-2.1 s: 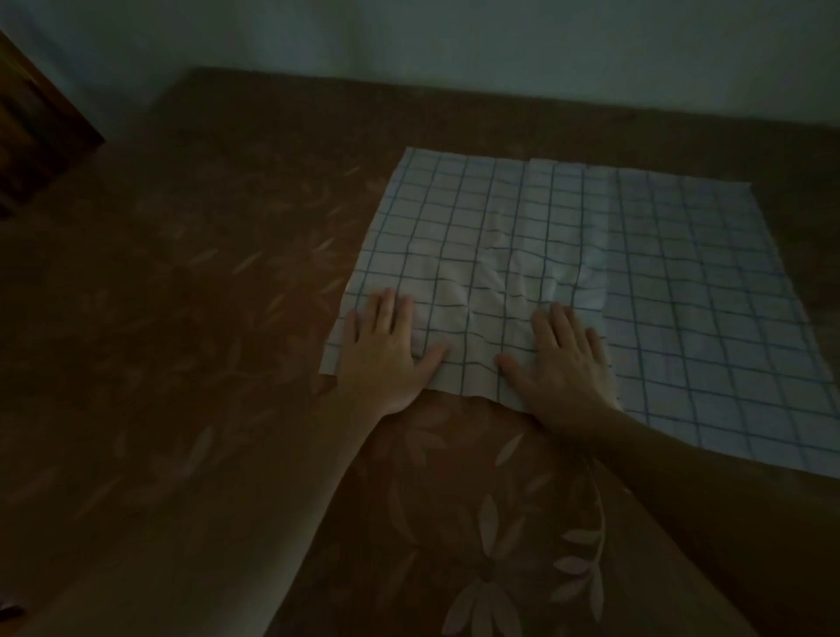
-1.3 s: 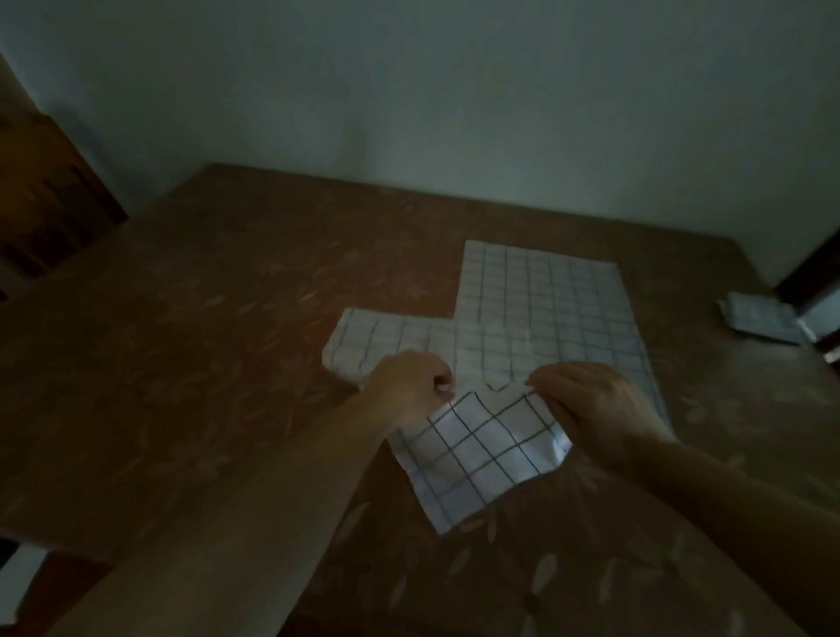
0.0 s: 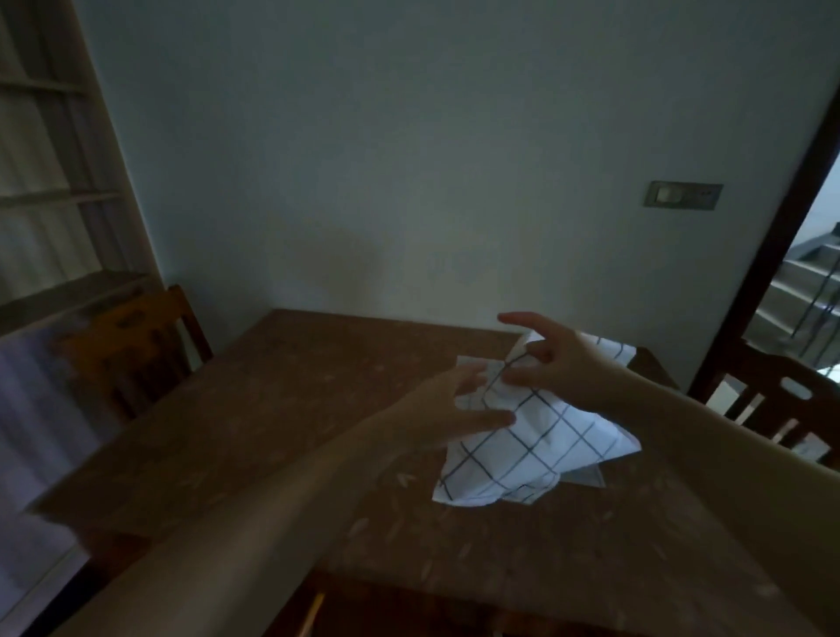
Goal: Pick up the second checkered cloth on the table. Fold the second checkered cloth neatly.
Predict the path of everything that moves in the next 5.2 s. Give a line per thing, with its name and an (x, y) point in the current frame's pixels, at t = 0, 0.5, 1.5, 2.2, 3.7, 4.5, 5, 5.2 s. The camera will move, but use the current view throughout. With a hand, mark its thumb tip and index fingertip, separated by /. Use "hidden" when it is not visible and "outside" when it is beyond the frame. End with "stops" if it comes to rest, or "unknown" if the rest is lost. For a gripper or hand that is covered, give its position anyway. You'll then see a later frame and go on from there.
white checkered cloth: (532, 433) (489, 425) (440, 441) (430, 444) (464, 372) (469, 385) (491, 401) (475, 421)
left hand: (517, 422)/(502, 374) (484, 343)/(479, 372) (461, 321)/(471, 328) (411, 316)/(429, 330) (412, 294)/(412, 295) (417, 305)/(416, 306) (400, 277)/(415, 287) (419, 274)/(428, 299)
right hand: (503, 378)/(495, 321) (527, 387)/(530, 363) (523, 359)/(526, 337) (481, 375)/(487, 369) (542, 285)/(532, 294) (545, 253)/(543, 277) (541, 266)/(551, 287) (530, 257)/(540, 254)

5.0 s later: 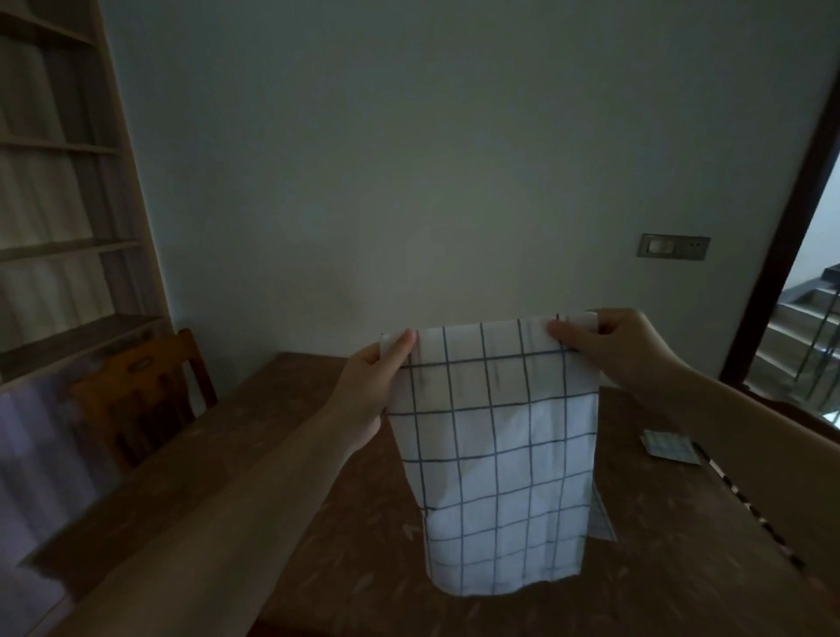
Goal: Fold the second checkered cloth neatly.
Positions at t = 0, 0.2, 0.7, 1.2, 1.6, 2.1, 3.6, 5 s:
white checkered cloth: (501, 453) (487, 473) (432, 476) (487, 442) (512, 421) (529, 411) (558, 416) (504, 431)
left hand: (414, 334)/(428, 343) (433, 332)/(440, 354) (431, 392)/(402, 412) (421, 432)/(413, 436) (433, 447)/(406, 443) (456, 402)/(466, 401) (392, 435)/(390, 446) (437, 375)/(446, 370)
right hand: (545, 325)/(555, 344) (534, 319)/(543, 313) (463, 336)/(499, 353) (510, 297)/(545, 323) (555, 290)/(576, 316) (551, 288)/(566, 311) (596, 305)/(599, 309) (561, 344)/(557, 362)

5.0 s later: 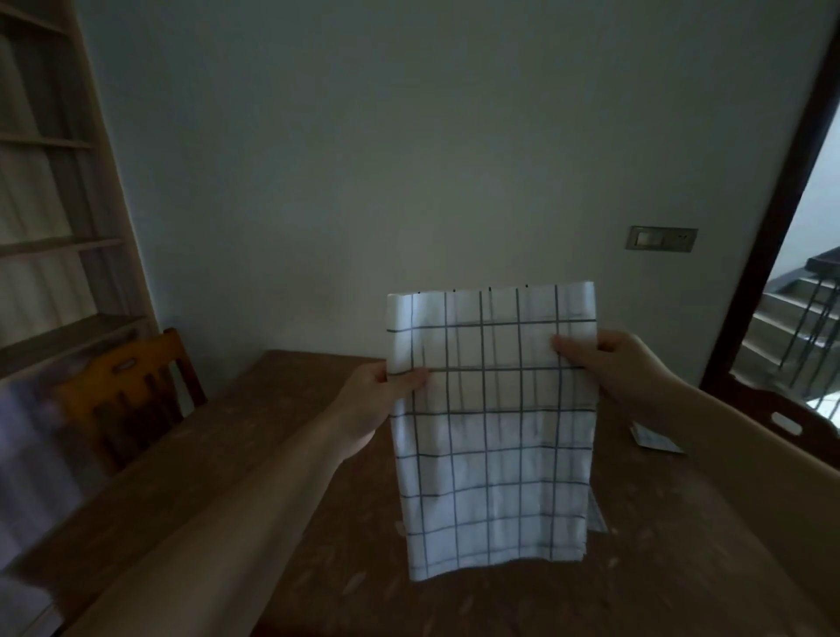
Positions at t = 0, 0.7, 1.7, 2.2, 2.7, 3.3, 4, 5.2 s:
white checkered cloth: (493, 427) (514, 391) (482, 440) (496, 455) (450, 479) (454, 459) (488, 488) (487, 429)
left hand: (425, 371)/(434, 366) (431, 378)/(442, 394) (473, 346)/(464, 370) (452, 397)/(451, 390) (450, 383)/(451, 374) (436, 364)/(436, 358) (518, 393)/(502, 390) (466, 311)/(469, 332)
right hand: (549, 338)/(546, 356) (560, 360)/(554, 365) (526, 427)/(522, 402) (508, 385)/(502, 345) (486, 393)/(500, 395) (524, 384)/(556, 406) (547, 381)/(547, 374) (523, 395)/(542, 420)

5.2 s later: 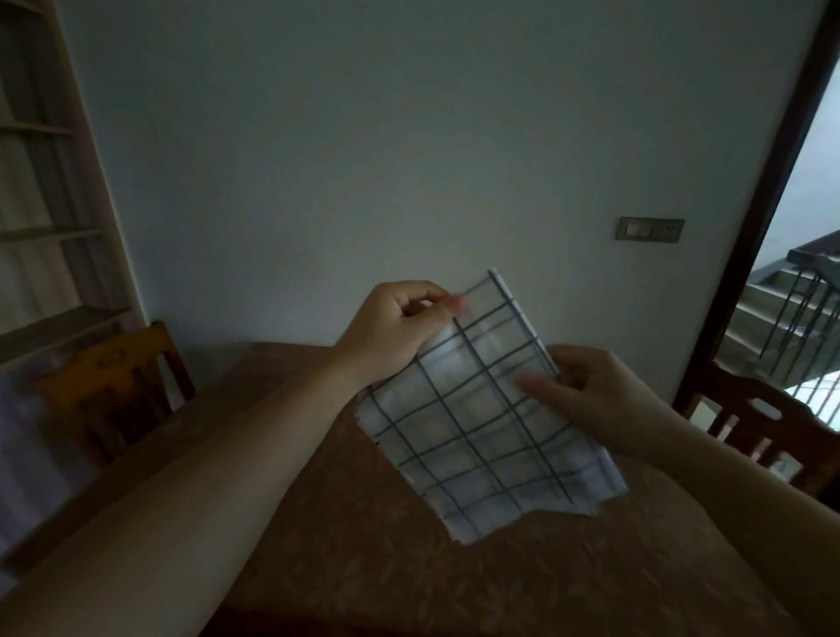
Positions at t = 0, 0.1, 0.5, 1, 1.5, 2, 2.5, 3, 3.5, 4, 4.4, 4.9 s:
white checkered cloth: (483, 414) (492, 417) (516, 381) (522, 423) (513, 419) (548, 455) (520, 410) (538, 375) (525, 370) (539, 407) (527, 409) (530, 401)
left hand: (461, 298)/(464, 319) (443, 275)/(452, 312) (472, 375)/(480, 362) (447, 367)/(471, 359) (471, 367)/(482, 377) (498, 374)/(500, 368) (458, 350)/(475, 348) (537, 356)/(518, 400) (484, 358)/(504, 351) (499, 356)/(533, 398) (500, 388)/(509, 415) (499, 396)/(510, 422)
right hand: (518, 380)/(536, 405) (512, 376)/(538, 398) (553, 343)/(557, 371) (596, 390)/(586, 400) (578, 397)/(558, 386) (523, 342)/(533, 375) (560, 358)/(572, 406) (579, 342)/(562, 382) (567, 379)/(540, 374) (586, 377)/(595, 394) (565, 393)/(567, 389) (584, 381)/(571, 396)

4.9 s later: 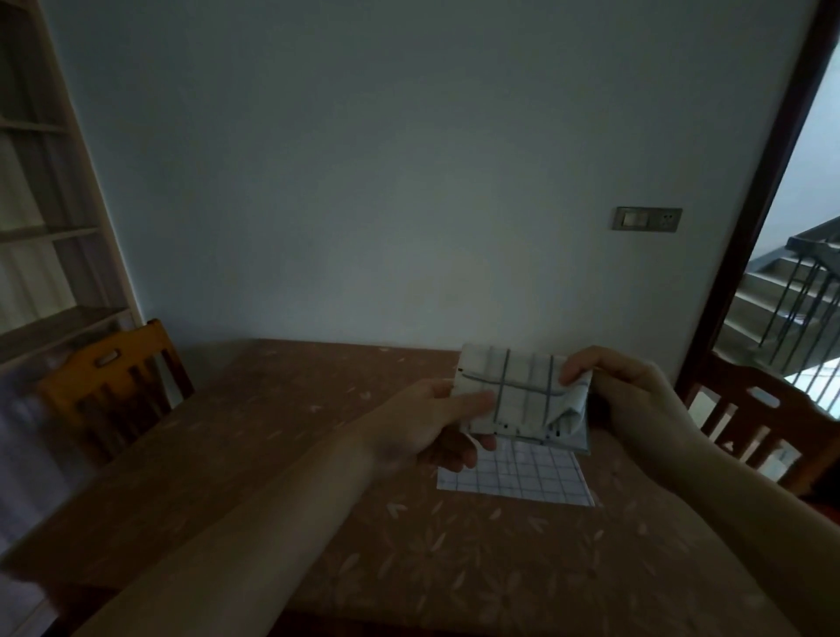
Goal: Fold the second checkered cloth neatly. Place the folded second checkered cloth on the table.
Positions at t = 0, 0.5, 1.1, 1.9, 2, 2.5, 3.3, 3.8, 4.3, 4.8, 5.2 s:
white checkered cloth: (522, 394) (555, 471) (501, 414) (635, 519) (642, 554) (632, 614) (643, 608) stops
white checkered cloth: (522, 472) (522, 472) (522, 472) (522, 472) (522, 472) (522, 472) (522, 472) (522, 472) (522, 472) (499, 428) (502, 423)
left hand: (491, 389)/(501, 416) (508, 441)/(507, 452) (461, 418)/(470, 432) (642, 533)/(638, 529) (659, 566)/(651, 564) (640, 622)/(630, 600) (551, 537)/(545, 520) (447, 443)/(445, 420) (488, 454)/(482, 430) (496, 456)/(473, 424) (493, 451)/(476, 431)
right hand: (577, 373)/(562, 389) (511, 371)/(552, 408) (518, 455)/(513, 453) (687, 547)/(672, 537) (696, 575)/(683, 569) (687, 614)/(680, 611) (652, 534)/(640, 529) (539, 467)/(555, 438) (508, 457)/(531, 436) (508, 449)/(532, 428) (515, 446)/(515, 453)

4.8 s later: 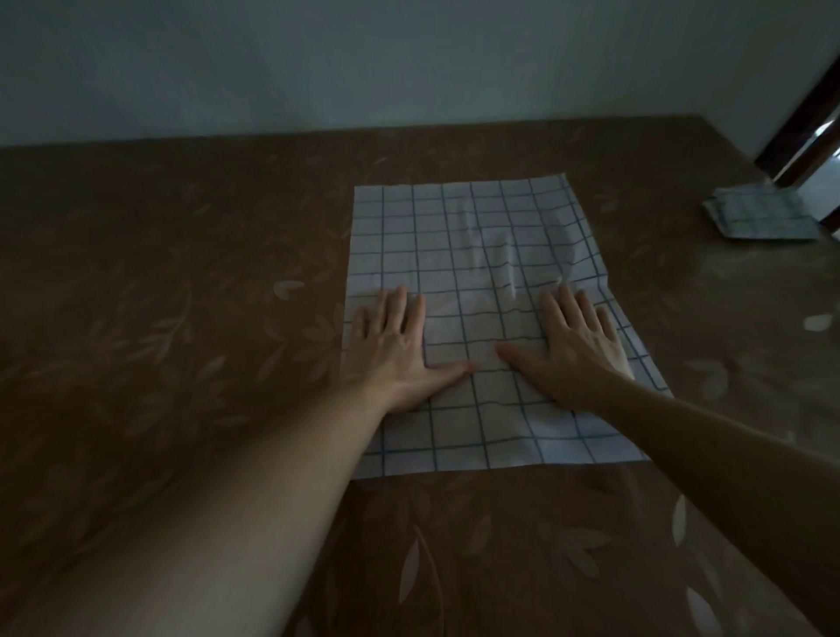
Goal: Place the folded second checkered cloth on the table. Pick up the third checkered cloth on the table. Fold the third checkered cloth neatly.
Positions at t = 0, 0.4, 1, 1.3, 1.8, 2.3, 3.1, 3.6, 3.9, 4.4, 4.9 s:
white checkered cloth: (479, 315) (488, 308) (571, 375) hidden hidden hidden hidden hidden hidden hidden hidden
left hand: (472, 362)/(418, 287) (464, 354)/(425, 305) (501, 291)/(467, 308) unknown
right hand: (498, 342)/(548, 281) (515, 335)/(515, 350) (649, 297)/(603, 295) unknown

